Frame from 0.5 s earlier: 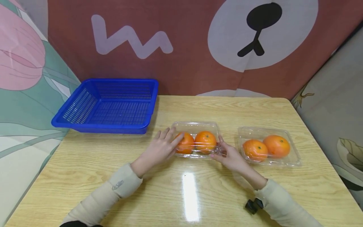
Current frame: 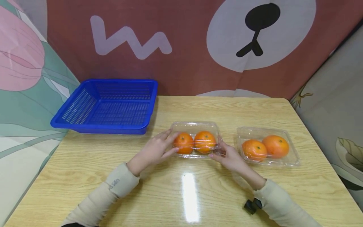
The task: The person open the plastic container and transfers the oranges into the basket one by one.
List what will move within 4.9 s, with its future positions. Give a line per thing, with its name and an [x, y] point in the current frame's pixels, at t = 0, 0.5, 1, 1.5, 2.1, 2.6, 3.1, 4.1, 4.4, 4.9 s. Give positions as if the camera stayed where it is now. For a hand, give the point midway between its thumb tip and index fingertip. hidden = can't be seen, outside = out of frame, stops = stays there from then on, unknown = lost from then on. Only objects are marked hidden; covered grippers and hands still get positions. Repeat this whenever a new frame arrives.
left hand: [180, 141] [177, 134] [175, 128] [173, 126] [172, 121] [173, 120] [175, 120] [178, 124] [180, 129] [182, 138]

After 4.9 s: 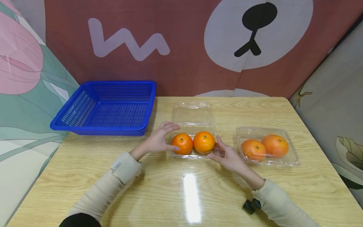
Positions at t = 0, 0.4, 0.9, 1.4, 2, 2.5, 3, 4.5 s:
orange: [182, 144] [182, 144] [182, 144] [182, 144] [182, 143] [181, 141] [180, 139] [172, 123]
left hand: [181, 139] [182, 142] [184, 143] [184, 143] [183, 142] [183, 139] [183, 137] [174, 121]

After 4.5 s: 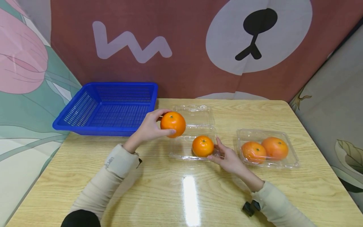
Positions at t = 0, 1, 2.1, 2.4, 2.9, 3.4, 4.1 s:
orange: [173, 124] [160, 110] [145, 96] [142, 93] [138, 88] [134, 82] [133, 80]
left hand: [176, 122] [162, 106] [147, 92] [145, 89] [139, 83] [134, 77] [133, 76]

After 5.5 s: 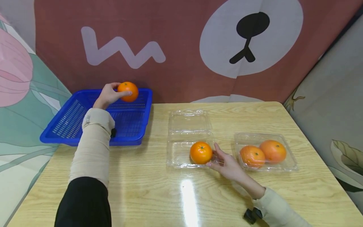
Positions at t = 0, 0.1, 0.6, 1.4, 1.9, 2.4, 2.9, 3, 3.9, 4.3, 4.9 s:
orange: [128, 92] [129, 93] [131, 98] [135, 105] [137, 107] [138, 109] stops
left hand: [128, 88] [129, 90] [132, 96] [136, 102] [138, 105] [137, 106] [134, 106] [133, 106] [127, 97] [124, 92] [126, 86]

